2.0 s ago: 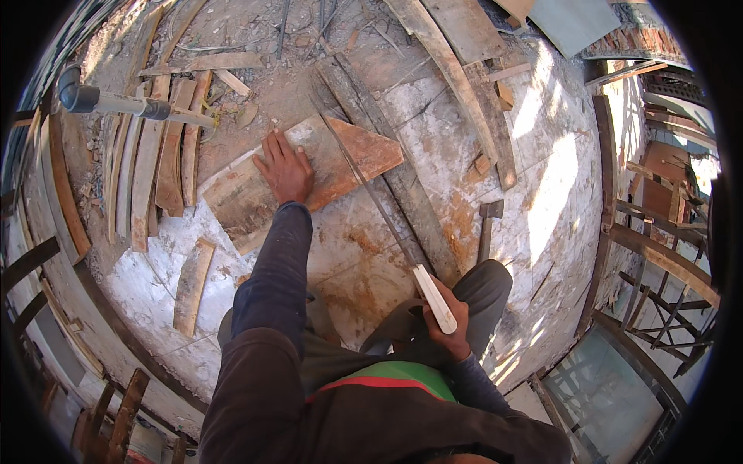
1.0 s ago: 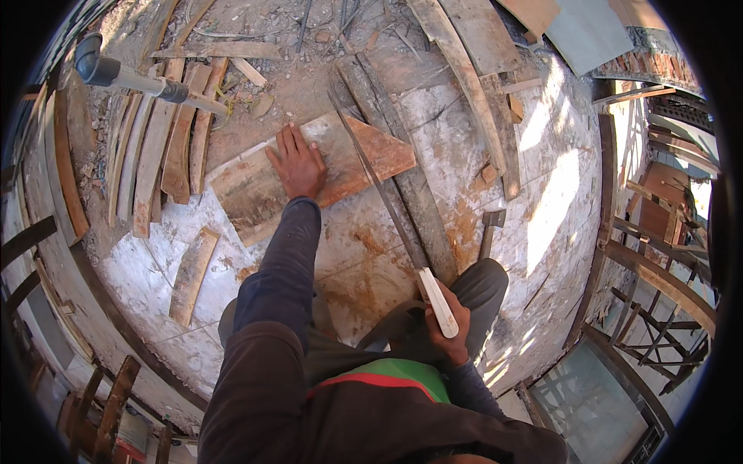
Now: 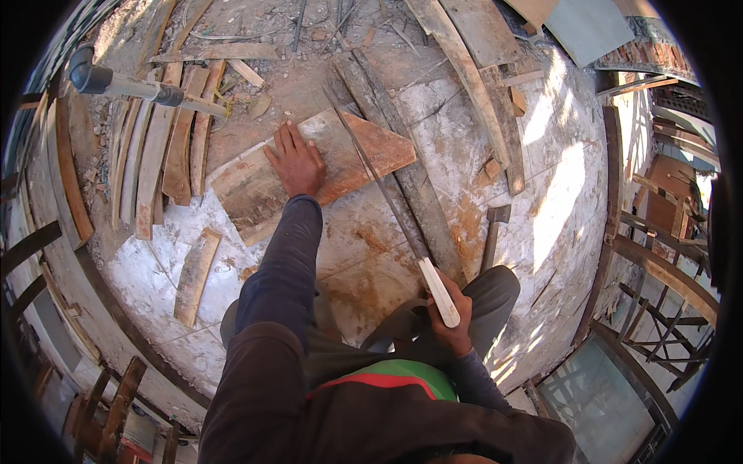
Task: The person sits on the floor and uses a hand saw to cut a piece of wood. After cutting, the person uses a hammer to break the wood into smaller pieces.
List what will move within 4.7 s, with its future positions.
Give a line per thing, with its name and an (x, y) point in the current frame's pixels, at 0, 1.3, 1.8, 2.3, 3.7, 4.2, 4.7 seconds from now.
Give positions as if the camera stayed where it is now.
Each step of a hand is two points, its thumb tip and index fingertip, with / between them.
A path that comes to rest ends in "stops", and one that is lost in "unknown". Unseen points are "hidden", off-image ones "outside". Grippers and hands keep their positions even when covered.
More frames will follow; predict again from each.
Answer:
hand saw with blue blade: (402, 218) (508, 218) (483, 219) (476, 223) (474, 210) stops
wide weathered wooden board: (294, 177) (284, 169) (305, 202) (290, 157) (293, 125) (290, 134) (286, 145)
left hand: (309, 140)/(290, 120) (320, 139)/(291, 118) (314, 160)/(301, 144) (243, 152)/(228, 108) (242, 116)/(236, 82) (266, 120)/(273, 89) (261, 114)/(248, 122)
right hand: (432, 297)/(436, 267) (516, 287)/(527, 257) (491, 271)/(496, 248) (480, 265)/(489, 245) (462, 322)/(469, 319) (545, 315)/(544, 296) (481, 281)/(479, 270)

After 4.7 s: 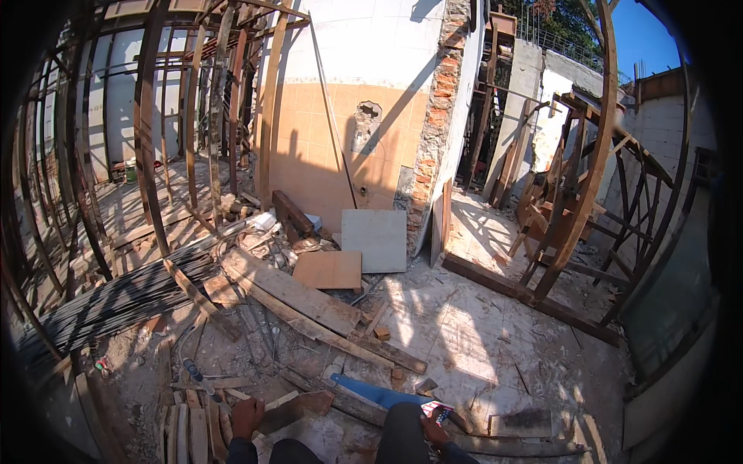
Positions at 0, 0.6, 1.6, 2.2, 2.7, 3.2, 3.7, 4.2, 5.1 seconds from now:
hatchet-style hammer with wooden handle: (450, 412) (450, 412) (450, 412) (440, 409) (438, 406) (487, 386) (353, 392) (316, 399) (316, 404)
left hand: (262, 401)/(256, 409) (263, 425)/(259, 433) (263, 410)/(254, 422) (247, 426)/(235, 418) (248, 422)/(236, 413) (249, 421)/(240, 411) (241, 408)/(238, 408) stops
right hand: (422, 416)/(429, 416) (332, 407)/(336, 390) (371, 368)/(370, 365) (461, 424)/(468, 416) (456, 422)/(458, 411) (481, 397)/(482, 401) (358, 418)/(359, 408) (323, 420)/(325, 406) (327, 429)/(329, 417)

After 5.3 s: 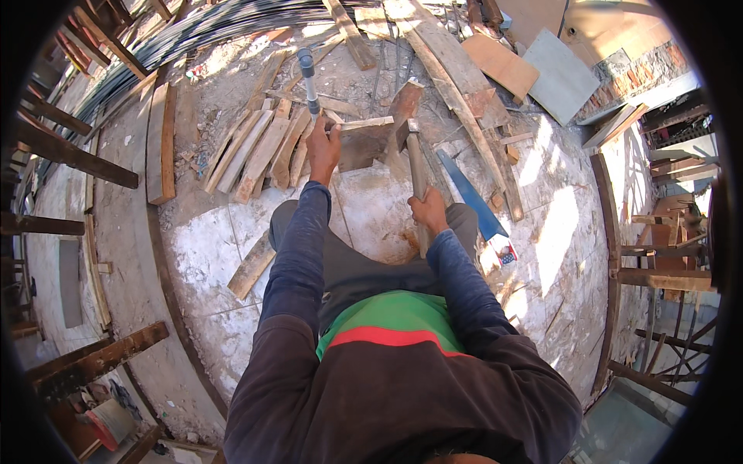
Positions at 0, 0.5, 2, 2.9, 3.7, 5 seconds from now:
hatchet-style hammer with wooden handle: (417, 172) (421, 176) (415, 130) (479, 215) (481, 229) (446, 174)
wide weathered wooden board: (362, 143) (361, 147) (355, 142) (320, 178) (380, 203) (382, 192)
broad split wood slat: hidden hidden hidden (408, 147) (408, 147) (369, 145)
left hand: (339, 126)/(332, 127) (331, 131)/(330, 136) (333, 128)/(326, 136) (287, 181)/(278, 176) (342, 184)/(328, 169) (362, 133)/(361, 116)
right hand: (411, 198)/(416, 194) (407, 206)/(417, 200) (399, 162)/(408, 157) (464, 223)/(468, 223) (461, 236)/(462, 239) (424, 196)/(427, 194)

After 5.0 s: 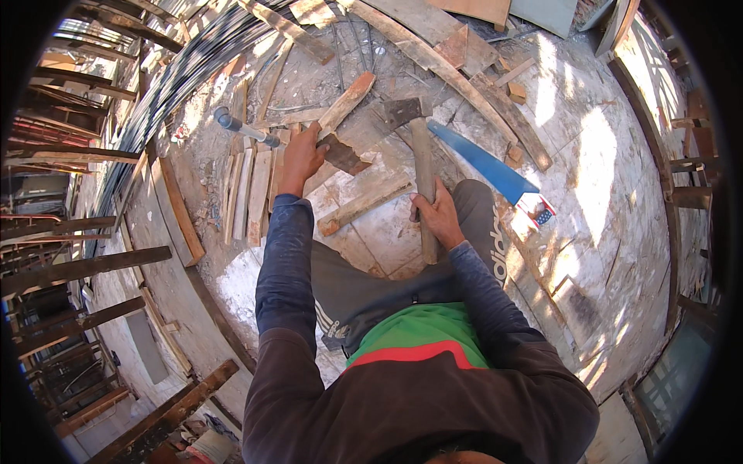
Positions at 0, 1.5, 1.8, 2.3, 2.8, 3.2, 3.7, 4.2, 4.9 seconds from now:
hatchet-style hammer with wooden handle: (423, 168) (475, 193) (480, 204) (470, 201) (424, 170) (393, 164) (395, 172) (406, 130) (388, 167)
broad split wood slat: (342, 154) (363, 206) (375, 198) (357, 180) (355, 151) (358, 160) stops
left hand: (328, 147)/(319, 130) (356, 191)/(333, 167) (374, 174)/(358, 144) (341, 158)/(331, 141) (340, 150)/(330, 136) (338, 150)/(331, 142) (339, 144)/(337, 149) (337, 148)/(337, 154) (343, 150)/(330, 137)
right hand: (414, 194)/(420, 187) (461, 215)/(467, 212) (467, 225)/(471, 223) (457, 219)/(460, 217) (416, 200)/(426, 186) (396, 197)/(409, 173) (398, 206)/(410, 189) (385, 191)/(400, 170) (398, 205)/(407, 188)

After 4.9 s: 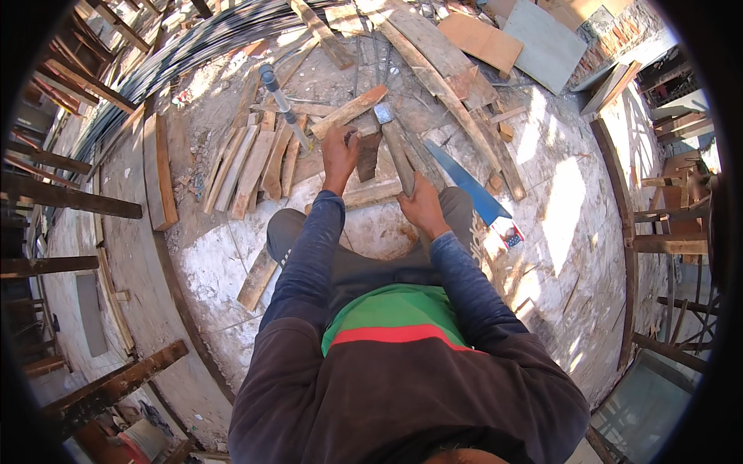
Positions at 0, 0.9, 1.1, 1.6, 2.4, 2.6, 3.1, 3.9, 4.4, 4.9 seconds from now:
hatchet-style hammer with wooden handle: (399, 160) (406, 151) (394, 181) (404, 157) (378, 168) (391, 149) (395, 161) (390, 177) (391, 182) (472, 197)
broad split wood slat: (367, 155) (364, 136) (367, 154) (361, 145) (354, 143) (354, 140) (349, 143) (355, 139) (350, 142) (344, 194)
left hand: (359, 139)/(351, 124) (353, 134)/(337, 115) (362, 138)/(351, 121) (355, 141)/(349, 131) (340, 131)/(339, 119) (340, 132)/(337, 121) (332, 132)/(332, 123) (346, 131)/(343, 121) (333, 137)/(330, 125) (295, 192)/(288, 186)
right hand: (401, 194)/(411, 181) (402, 190)/(413, 171) (398, 201)/(404, 193) (396, 182)/(407, 171) (376, 191)/(382, 184) (381, 174)/(389, 169) (389, 185)/(395, 178) (385, 199)/(390, 193) (385, 198)/(389, 196) (459, 204)/(462, 202)

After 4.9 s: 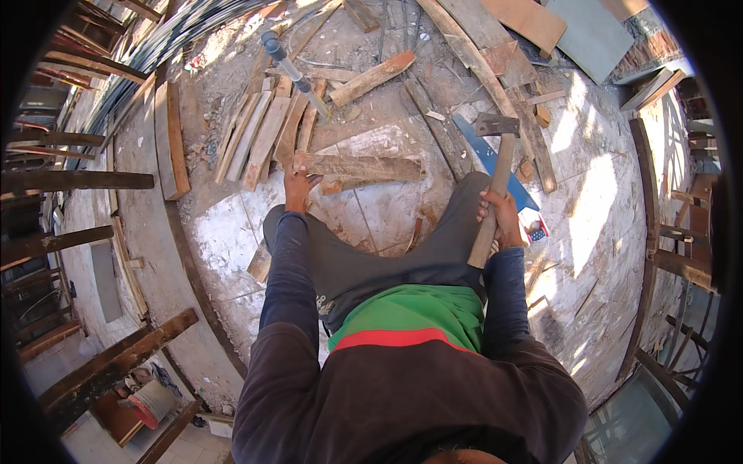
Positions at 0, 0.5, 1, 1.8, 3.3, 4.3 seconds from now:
hatchet-style hammer with wooden handle: (497, 186) (490, 193) (494, 197) (492, 195) (479, 191) (482, 189)
wide weathered wooden board: (354, 186) (354, 186) (354, 186) (354, 186) (354, 186) (344, 202)
wood strip with orange tip: (373, 78) (373, 78) (373, 78) (388, 75) (379, 184) (385, 208)
broad split wood slat: (358, 167) (367, 185) (370, 196) (370, 196) (370, 196) (385, 215)
left hand: (304, 165)/(297, 159) (352, 197)/(347, 171) (361, 132)/(352, 115) (349, 107)/(353, 95) (361, 210)/(368, 162) (377, 206)/(379, 193)
right hand: (482, 192)/(486, 190) (481, 203)/(482, 202) (486, 214)/(488, 214) (484, 215)/(487, 214) (470, 198)/(471, 200) (476, 195)/(476, 196)

